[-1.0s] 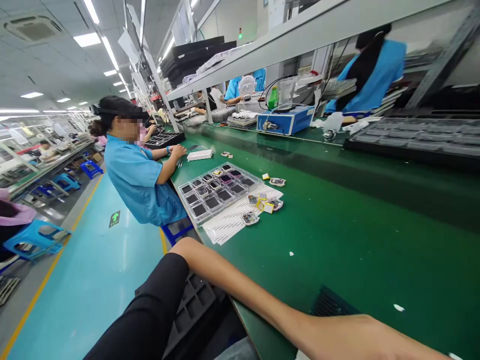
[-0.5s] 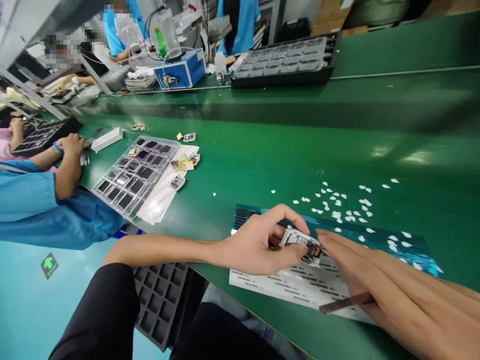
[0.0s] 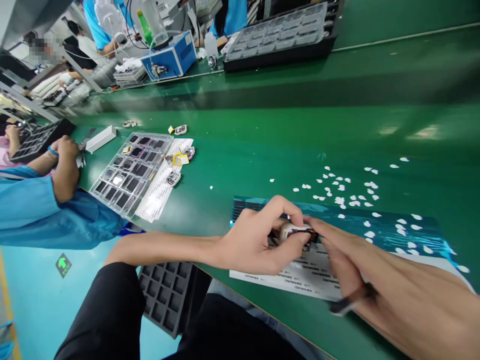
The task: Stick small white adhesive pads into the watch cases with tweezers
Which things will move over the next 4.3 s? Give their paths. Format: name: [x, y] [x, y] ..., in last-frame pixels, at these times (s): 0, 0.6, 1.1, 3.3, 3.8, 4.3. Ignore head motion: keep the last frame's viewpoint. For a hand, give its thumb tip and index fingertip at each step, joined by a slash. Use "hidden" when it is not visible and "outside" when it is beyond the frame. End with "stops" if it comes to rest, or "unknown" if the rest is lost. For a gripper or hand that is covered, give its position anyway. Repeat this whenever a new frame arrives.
metal tweezers: [353, 299] [399, 245] [429, 262] hidden hidden [392, 217]
white watch case with yellow battery: [299, 234] [315, 256] [327, 287] [316, 234] [314, 237] [293, 205]
left hand: [309, 242]/[294, 225] [315, 266]/[329, 249] [316, 280]/[309, 277] [312, 250]/[336, 214] [311, 244]/[333, 220] [295, 200]/[302, 199]
right hand: [335, 256]/[323, 224] [350, 229]/[350, 266] [405, 246]/[374, 268] unknown

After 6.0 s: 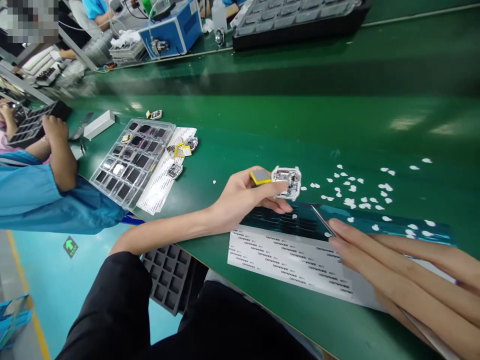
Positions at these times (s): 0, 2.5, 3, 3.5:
white watch case with yellow battery: [286, 182] [257, 127] [253, 106] [253, 106]
purple watch case with yellow battery: [192, 143] [192, 143] [198, 147] [289, 213]
left hand: [295, 182]/[276, 187] [253, 159]/[249, 146] [199, 149]/[195, 147] [306, 204]/[300, 198]

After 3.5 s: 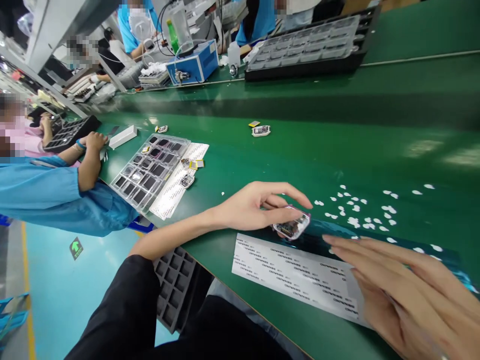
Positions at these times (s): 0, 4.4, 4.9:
purple watch case with yellow battery: [293, 224] [318, 253] [314, 253]
left hand: [308, 216]/[303, 212] [327, 255]/[338, 254] [323, 256]/[330, 248]

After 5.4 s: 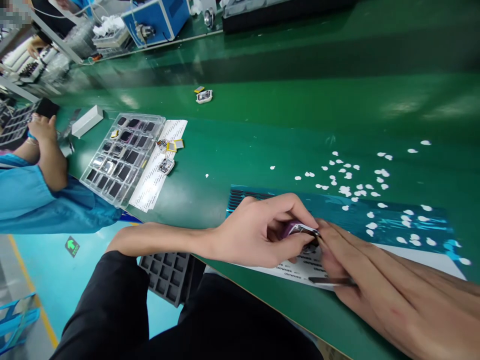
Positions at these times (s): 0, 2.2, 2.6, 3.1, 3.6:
metal tweezers: [334, 281] [398, 279] [369, 251] [343, 227] [409, 239]
purple watch case with yellow battery: [301, 234] [310, 260] hidden hidden hidden
left hand: [314, 242]/[309, 231] [324, 270]/[343, 257] [305, 278]/[289, 278] [305, 251]/[297, 249] [307, 256]/[322, 266]
right hand: [342, 266]/[333, 232] [340, 251]/[325, 234] [325, 239]/[318, 215] [337, 225]/[329, 217] [385, 233]/[404, 258]

